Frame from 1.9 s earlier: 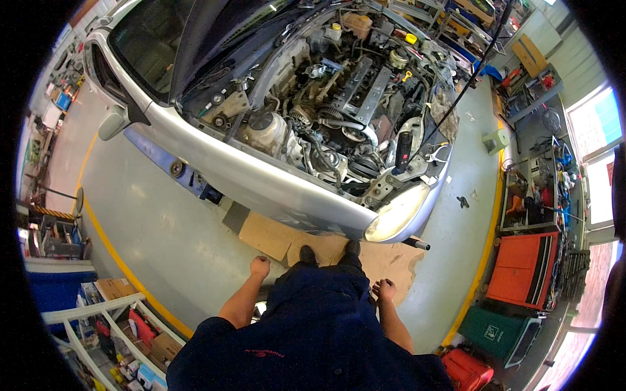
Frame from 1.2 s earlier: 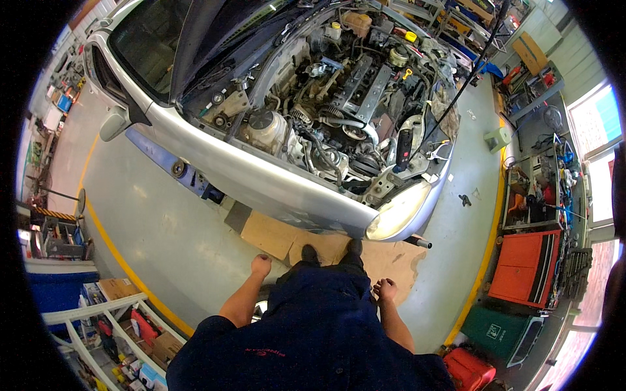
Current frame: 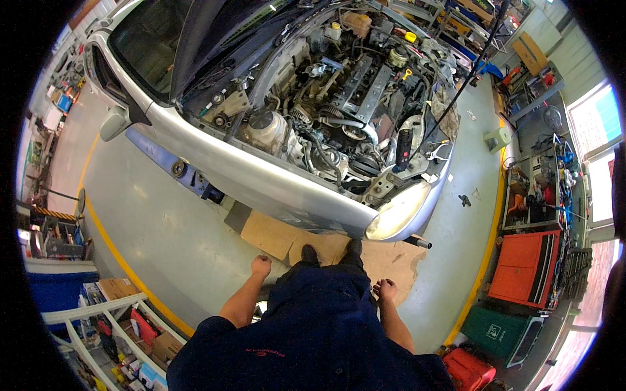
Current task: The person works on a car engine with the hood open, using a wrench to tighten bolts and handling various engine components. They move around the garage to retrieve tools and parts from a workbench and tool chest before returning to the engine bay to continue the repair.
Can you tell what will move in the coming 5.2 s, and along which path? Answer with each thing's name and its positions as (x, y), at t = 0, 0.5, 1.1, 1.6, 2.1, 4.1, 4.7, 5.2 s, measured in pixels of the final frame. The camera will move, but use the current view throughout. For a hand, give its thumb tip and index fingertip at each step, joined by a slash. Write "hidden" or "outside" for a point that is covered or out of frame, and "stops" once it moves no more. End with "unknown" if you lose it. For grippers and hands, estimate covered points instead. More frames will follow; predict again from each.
right hand: (382, 279)/(385, 279) (382, 279)/(384, 279) (383, 280)/(383, 279) (382, 279)/(381, 279) (382, 278)/(382, 277) (387, 279)/(385, 278) (388, 221)/(386, 217) (373, 171)/(375, 169)

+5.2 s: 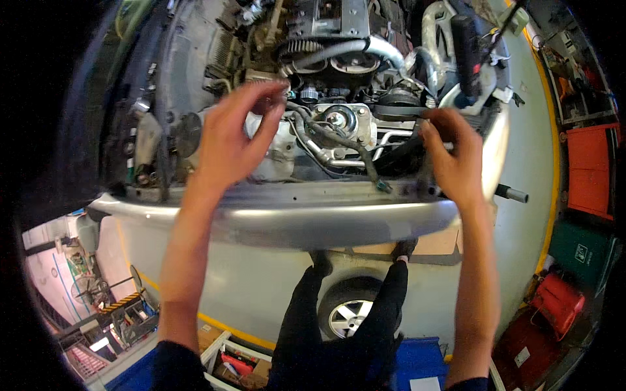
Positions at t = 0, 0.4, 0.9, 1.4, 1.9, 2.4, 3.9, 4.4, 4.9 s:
left hand: (276, 110)/(279, 89) (286, 121)/(288, 104) (308, 142)/(310, 127) (315, 149)/(318, 132) (315, 162)/(320, 136) (314, 170)/(320, 138) (326, 171)/(327, 161) (330, 150)/(323, 138) (341, 71)/(340, 85)
right hand: (424, 127)/(425, 121) (369, 105)/(373, 81) (364, 103)/(368, 68) (355, 111)/(360, 72) (348, 100)/(365, 70) (350, 113)/(366, 73) (359, 99)/(371, 85) (376, 71)/(384, 78) (369, 68)/(377, 79)

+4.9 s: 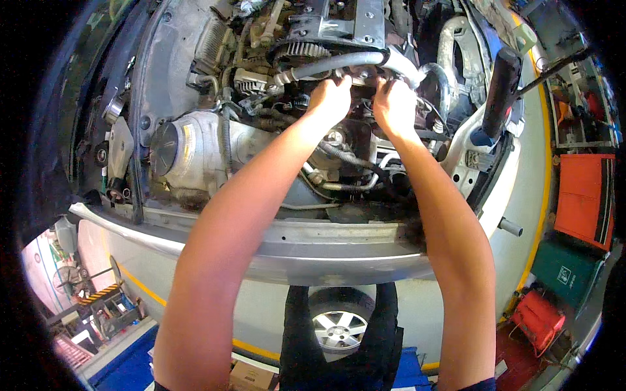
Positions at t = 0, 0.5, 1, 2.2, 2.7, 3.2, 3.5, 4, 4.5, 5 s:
left hand: (349, 79)/(345, 94) (347, 80)/(353, 90) (346, 83)/(345, 94) (522, 286)/(519, 276) (516, 206)/(511, 202) (571, 191)/(569, 189) (570, 169)/(569, 170) (579, 156)/(578, 157) (600, 155)/(597, 155) unknown
right hand: (381, 80)/(388, 93) (379, 86)/(383, 89) (374, 81)/(380, 88) (495, 336)/(493, 333) (495, 331)/(489, 331) (540, 278)/(539, 278) (611, 245)/(610, 245) unknown

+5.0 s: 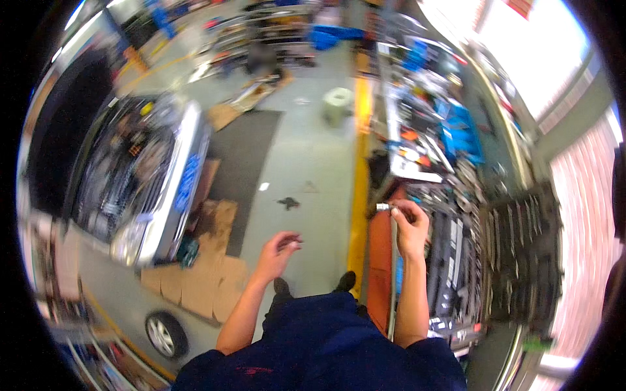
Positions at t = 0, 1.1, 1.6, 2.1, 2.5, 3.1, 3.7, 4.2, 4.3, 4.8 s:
small chrome socket: (383, 207) (125, 279) (105, 228) (120, 206) (123, 204) (123, 204) (117, 220) (128, 242) (138, 238) (186, 202)
left hand: (294, 243)/(297, 235) (122, 280)/(127, 281) (104, 229)/(108, 231) (119, 204)/(122, 206) (122, 204)/(125, 205) (121, 204)/(124, 205) (114, 217)/(117, 217) (124, 238)/(128, 238) (134, 234)/(138, 234) (185, 198)/(189, 198)
right hand: (394, 211)/(395, 206) (125, 273)/(127, 274) (112, 238)/(113, 238) (126, 252)/(128, 254) (123, 251)/(125, 253) (125, 254)/(127, 256) (135, 255)/(136, 257) (164, 246)/(165, 247) (174, 245)/(175, 247) (232, 260)/(231, 261)

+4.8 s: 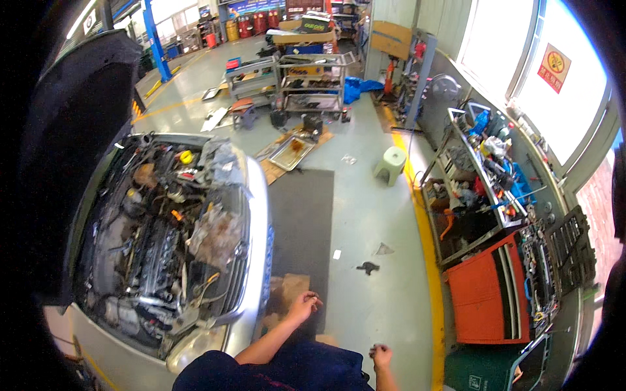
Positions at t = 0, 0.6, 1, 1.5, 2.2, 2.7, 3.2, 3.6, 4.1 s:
left hand: (315, 297)/(317, 296) (337, 233)/(336, 235) (302, 213)/(299, 218) (367, 166)/(365, 169) (341, 151)/(340, 154) (334, 164)/(334, 168) (329, 136)/(329, 142) (334, 162)/(334, 168) (364, 199)/(369, 197)
right hand: (376, 345)/(374, 346) (377, 330)/(374, 332) (412, 232)/(410, 233) (396, 250)/(394, 251) (422, 189)/(420, 191) (410, 150)/(409, 152) (400, 155)/(399, 158) (365, 130)/(367, 132) (317, 127)/(317, 129)

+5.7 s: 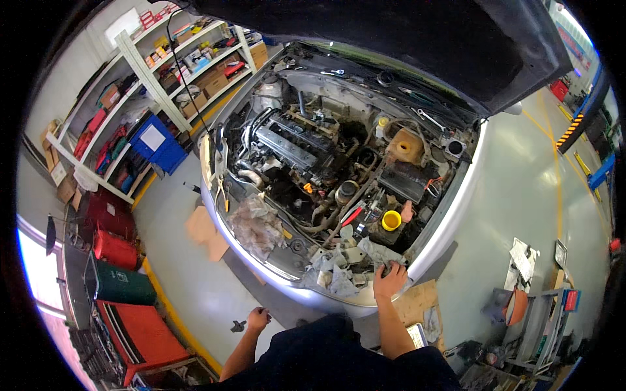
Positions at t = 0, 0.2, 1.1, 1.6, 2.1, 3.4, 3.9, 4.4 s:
left hand: (267, 310)/(267, 313) (261, 321)/(263, 323) (259, 314)/(260, 318) (259, 312)/(260, 316) (261, 320)/(261, 323) (255, 328)/(256, 332) (238, 318)/(236, 317) (204, 313)/(206, 314)
right hand: (386, 267)/(394, 264) (386, 267)/(394, 264) (385, 268)/(394, 264) (385, 268)/(394, 263) (386, 268)/(395, 263) (393, 267)/(402, 262) (318, 266)/(323, 258) (225, 216)/(226, 209)

